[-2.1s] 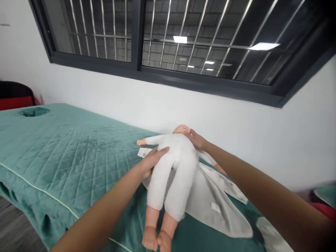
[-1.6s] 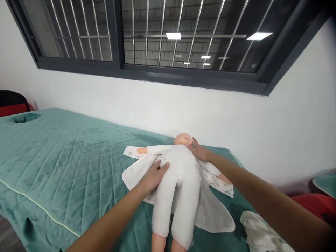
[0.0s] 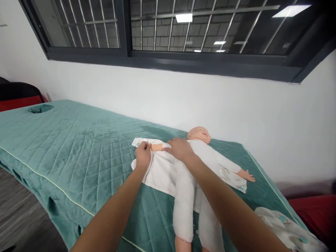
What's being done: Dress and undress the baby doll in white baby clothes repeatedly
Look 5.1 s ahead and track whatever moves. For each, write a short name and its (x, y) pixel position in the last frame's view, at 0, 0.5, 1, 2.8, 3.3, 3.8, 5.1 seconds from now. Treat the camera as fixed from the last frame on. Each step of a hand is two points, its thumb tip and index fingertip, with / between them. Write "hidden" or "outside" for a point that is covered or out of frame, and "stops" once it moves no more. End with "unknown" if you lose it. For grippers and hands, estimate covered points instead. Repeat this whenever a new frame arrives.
baby doll: (201, 160) (197, 160) (196, 167) (181, 162) (179, 163) (182, 163) (173, 156)
white patterned baby shirt: (163, 170) (163, 172) (162, 168) (171, 146) (169, 149) (172, 158) (197, 179)
left hand: (150, 144)/(151, 148) (157, 146)/(157, 149) (155, 146)/(154, 149) (187, 156)/(190, 151) (172, 160)/(173, 161) (184, 150)/(183, 146) (207, 157)/(211, 153)
right hand: (164, 147)/(169, 146) (161, 146)/(167, 144) (216, 148)/(217, 146) unknown

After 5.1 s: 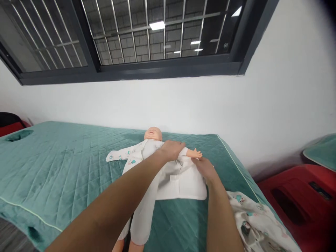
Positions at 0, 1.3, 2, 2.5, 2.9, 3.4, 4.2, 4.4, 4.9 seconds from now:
baby doll: (148, 157) hidden (147, 170) (147, 170) (147, 170) (147, 170) (147, 170) (152, 170) (162, 160)
white patterned baby shirt: (176, 175) (172, 170) (152, 164) (139, 166) (137, 166) (147, 167) (146, 170) (149, 167) (160, 155)
right hand: (190, 158)/(190, 160) (179, 149)/(177, 144) (155, 171)/(147, 161) (154, 157)/(153, 152) (152, 180)/(153, 165) (164, 192)/(167, 188) (188, 180)/(177, 179) (174, 158)/(166, 157) (185, 148)/(177, 146)

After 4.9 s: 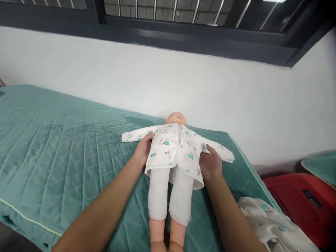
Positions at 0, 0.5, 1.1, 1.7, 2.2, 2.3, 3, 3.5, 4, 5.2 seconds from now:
white patterned baby shirt: (175, 149) (174, 149) (174, 150) (174, 149) (174, 149) (174, 149) (173, 148) (171, 149) (172, 149) (135, 162)
white patterned baby pants: (270, 225) (270, 225) (270, 225) (270, 225) (270, 225) (270, 225) (270, 225) (270, 225) (270, 225) (271, 233)
left hand: (156, 132)/(164, 133) (127, 126)/(134, 123) (123, 125)/(128, 125) (118, 127)/(125, 126) (118, 124)/(115, 125) (119, 123)/(116, 123) (162, 134)/(165, 129) (164, 137)/(168, 129) (168, 173)/(176, 156) (133, 212)/(145, 202)
right hand: (205, 145)/(194, 141) (220, 150)/(221, 145) (228, 151)/(227, 148) (232, 152)/(231, 149) (226, 151)/(236, 150) (227, 150)/(239, 149) (185, 127)/(185, 131) (176, 125)/(176, 129) (177, 186)/(180, 165) outside/(300, 245)

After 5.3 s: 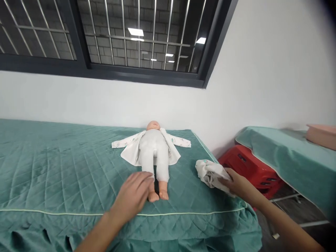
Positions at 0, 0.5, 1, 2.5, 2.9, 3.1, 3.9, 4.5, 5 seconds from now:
white patterned baby pants: (213, 174) (174, 164) (163, 189) (153, 168) (159, 179) (154, 180) (164, 185) (154, 182) (158, 187)
left hand: (147, 185)/(155, 179) (184, 177)/(181, 151) (161, 134)/(161, 136) (140, 138)/(148, 137) (150, 141)/(154, 140) (153, 141)/(159, 142) (168, 183)/(170, 173) (151, 160)/(158, 160) (163, 173)/(163, 173)
right hand: (218, 175)/(220, 170) (191, 153)/(179, 135) (180, 154)/(172, 130) (165, 128)/(165, 141) (164, 150)/(158, 154) (163, 147)/(157, 148) (169, 148)/(160, 149) (157, 161)/(151, 162) (164, 173)/(159, 175)

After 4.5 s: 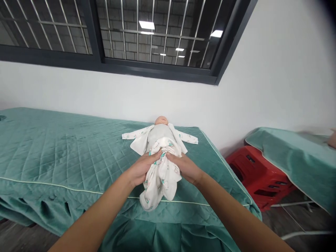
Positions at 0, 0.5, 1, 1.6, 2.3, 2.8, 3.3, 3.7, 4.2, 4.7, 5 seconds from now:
white patterned baby pants: (161, 174) (164, 182) (164, 192) (166, 192) (171, 189) (166, 172) (166, 164) (165, 163) stops
left hand: (163, 150)/(168, 152) (172, 165)/(171, 165) (170, 178)/(169, 178) (172, 179)/(173, 178) (182, 174)/(183, 171) (180, 149)/(177, 151) (173, 139)/(169, 141) (161, 144)/(162, 143) (161, 148)/(161, 145) (157, 139)/(158, 141) (157, 141)/(159, 143)
right hand: (167, 152)/(161, 153) (173, 165)/(168, 167) (173, 177)/(170, 180) (176, 176)/(172, 178) (182, 171)/(181, 167) (182, 156)/(179, 152) (178, 148)/(178, 147) (167, 148)/(166, 144) (165, 138)/(163, 140) (164, 137)/(160, 138) (166, 137)/(161, 137)

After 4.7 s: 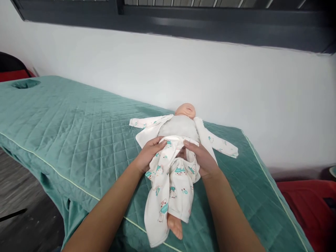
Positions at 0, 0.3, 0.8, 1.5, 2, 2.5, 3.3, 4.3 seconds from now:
white patterned baby pants: (171, 181) (169, 180) (169, 180) (172, 181) (169, 178) (176, 172) (170, 200) (168, 205)
left hand: (170, 140)/(171, 142) (168, 145)/(171, 146) (167, 142)/(171, 142) (170, 167)/(176, 154) (163, 140)/(167, 140) (169, 161)/(176, 147) (155, 191)/(165, 194) (146, 204)/(142, 213)
right hand: (182, 140)/(175, 138) (185, 141)/(177, 137) (170, 156)/(170, 146) (173, 150)/(173, 144) (165, 161)/(163, 140) (175, 149)/(170, 141) (168, 173)/(167, 174) (166, 177)/(168, 179)

